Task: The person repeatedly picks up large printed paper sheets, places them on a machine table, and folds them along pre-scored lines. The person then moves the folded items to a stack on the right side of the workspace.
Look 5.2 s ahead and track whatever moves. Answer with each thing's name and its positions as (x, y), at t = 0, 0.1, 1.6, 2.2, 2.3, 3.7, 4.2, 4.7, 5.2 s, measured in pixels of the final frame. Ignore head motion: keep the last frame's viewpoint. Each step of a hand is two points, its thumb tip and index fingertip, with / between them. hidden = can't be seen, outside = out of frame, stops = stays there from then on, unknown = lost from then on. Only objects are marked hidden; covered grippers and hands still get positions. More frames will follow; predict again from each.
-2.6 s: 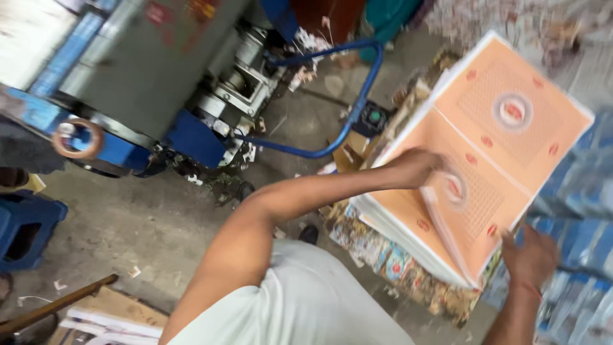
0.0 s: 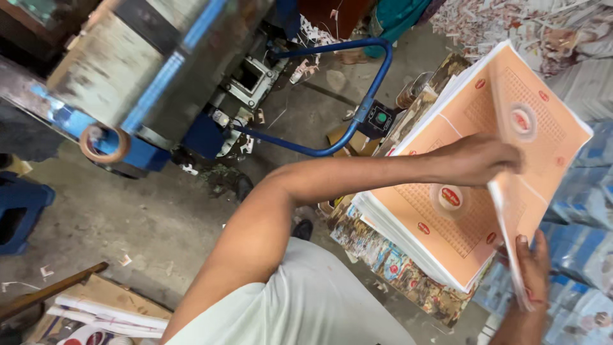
orange printed paper sheet: (527, 168) (512, 162) hidden hidden hidden hidden hidden hidden hidden
orange printed paper sheet: (450, 196) (450, 196) (450, 196) (450, 196) (450, 196) (529, 157) (498, 149) (532, 142) outside
left hand: (492, 167)/(505, 168) (474, 158)/(495, 141) (339, 123)/(345, 95) (307, 181)/(308, 169) (283, 183)/(285, 174) (400, 192)/(403, 180) (398, 169)/(413, 161) (520, 137)/(548, 131) (179, 29)/(188, 4)
right hand: (507, 234)/(529, 224) (491, 216)/(511, 206) (412, 187)/(405, 178) (481, 238)/(484, 221) (480, 239)/(487, 215) (405, 175)/(392, 163) (532, 226)/(552, 218) (500, 209)/(515, 203) (402, 61)/(409, 50)

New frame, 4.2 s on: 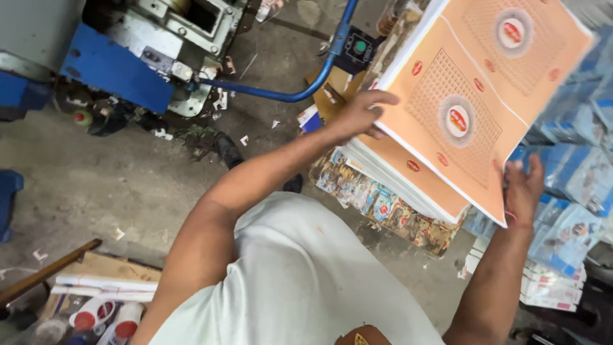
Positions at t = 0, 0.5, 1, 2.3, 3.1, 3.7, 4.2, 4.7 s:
orange printed paper sheet: (484, 81) (517, 70) outside hidden hidden hidden hidden hidden
orange printed paper sheet: (421, 177) (421, 177) (421, 177) (421, 177) (542, 45) outside hidden hidden
left hand: (380, 111)/(396, 101) (500, 65)/(530, 55) outside outside (527, 17)/(543, 19) outside unknown
right hand: (516, 160)/(537, 151) (486, 145)/(501, 138) outside (384, 81)/(375, 72) (506, 134)/(516, 126) outside (371, 22)/(372, 6) (394, 62)/(381, 48)

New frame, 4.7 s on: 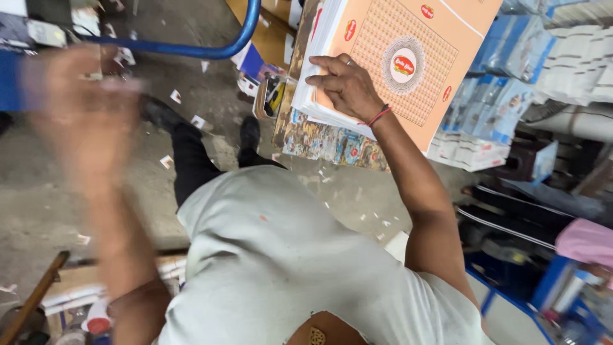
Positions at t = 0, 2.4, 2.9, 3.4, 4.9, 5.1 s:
orange printed paper sheet: hidden (436, 24) outside outside hidden hidden
orange printed paper sheet: hidden hidden hidden (392, 51) (392, 51) (465, 19)
left hand: (190, 97)/(173, 71) outside (319, 73)/(323, 57) (451, 6)/outside outside (351, 71)/(343, 26)
right hand: (323, 88)/(307, 82) (329, 82)/(313, 78) (415, 77)/(414, 61) (432, 39)/(438, 10) (327, 63)/(314, 58) (355, 67)/(345, 62)

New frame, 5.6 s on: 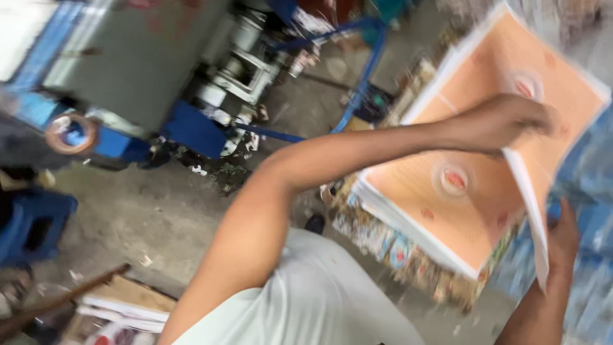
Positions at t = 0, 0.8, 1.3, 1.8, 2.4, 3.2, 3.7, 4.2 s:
orange printed paper sheet: (536, 134) (227, 7) hidden hidden hidden hidden hidden hidden
orange printed paper sheet: (452, 172) (452, 172) (452, 172) (452, 172) (541, 121) outside hidden hidden
left hand: (532, 128)/(552, 130) (132, 34)/(134, 31) unknown
right hand: (491, 180)/(505, 167) outside (382, 107)/(379, 92) (401, 142)/(392, 136) (536, 190)/(567, 179) outside (424, 122)/(426, 100) (393, 120)/(383, 112)

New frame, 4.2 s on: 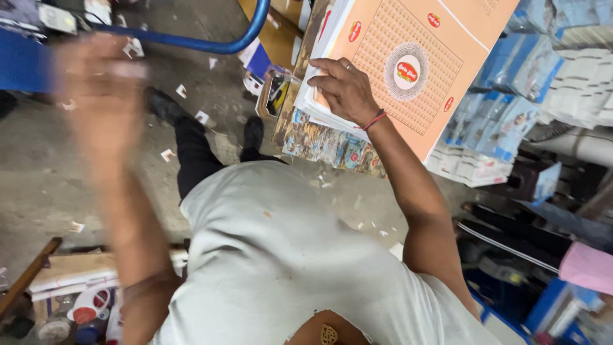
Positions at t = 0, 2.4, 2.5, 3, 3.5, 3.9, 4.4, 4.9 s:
orange printed paper sheet: (433, 36) (436, 56) (441, 47) (460, 35) (463, 5) outside outside outside
left hand: (108, 81)/(93, 63) (298, 36)/(304, 26) (323, 60)/(322, 42) (336, 98)/(320, 61) (327, 86)/(318, 76) (295, 107)/(288, 88) (338, 108)/(337, 78) (336, 88)/(333, 84)
right hand: (322, 87)/(311, 84) (474, 133)/(474, 126) (471, 126)/(467, 122) (453, 132)/(454, 124) (370, 88)/(358, 51) (330, 56)/(317, 52) (342, 52)/(332, 42) (341, 60)/(320, 48)

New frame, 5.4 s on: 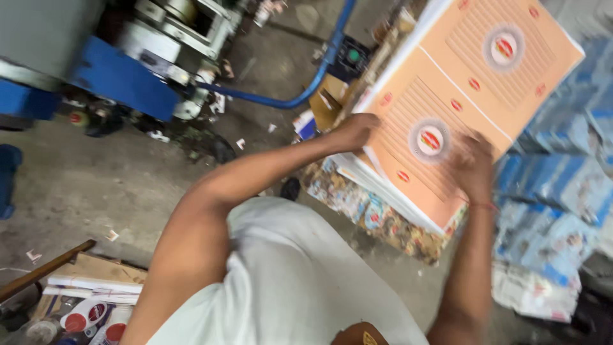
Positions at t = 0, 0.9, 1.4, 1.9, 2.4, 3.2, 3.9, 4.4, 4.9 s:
orange printed paper sheet: (466, 94) outside (78, 18) hidden hidden hidden hidden hidden hidden
orange printed paper sheet: hidden (462, 100) (462, 100) (462, 100) (462, 100) (462, 100) (458, 85) (463, 88) (466, 93)
left hand: (381, 127)/(391, 123) (32, 2)/outside unknown
right hand: (450, 156)/(457, 136) outside (385, 129)/(384, 116) (357, 115)/(347, 107) (382, 129)/(375, 119) (357, 120)/(342, 112) (359, 116)/(349, 108) (366, 114)/(350, 101) (425, 158)/(422, 136)

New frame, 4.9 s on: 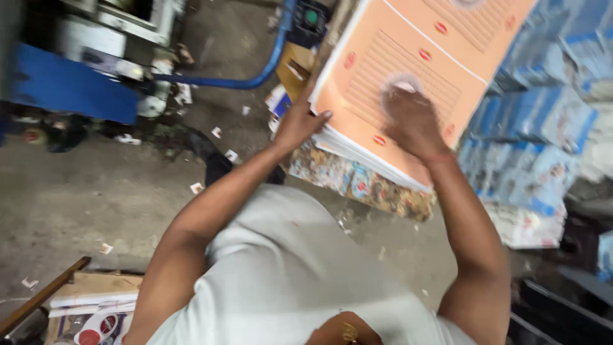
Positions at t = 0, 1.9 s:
left hand: (326, 118)/(326, 98) outside
right hand: (393, 126)/(388, 103) (292, 77)/(282, 73)

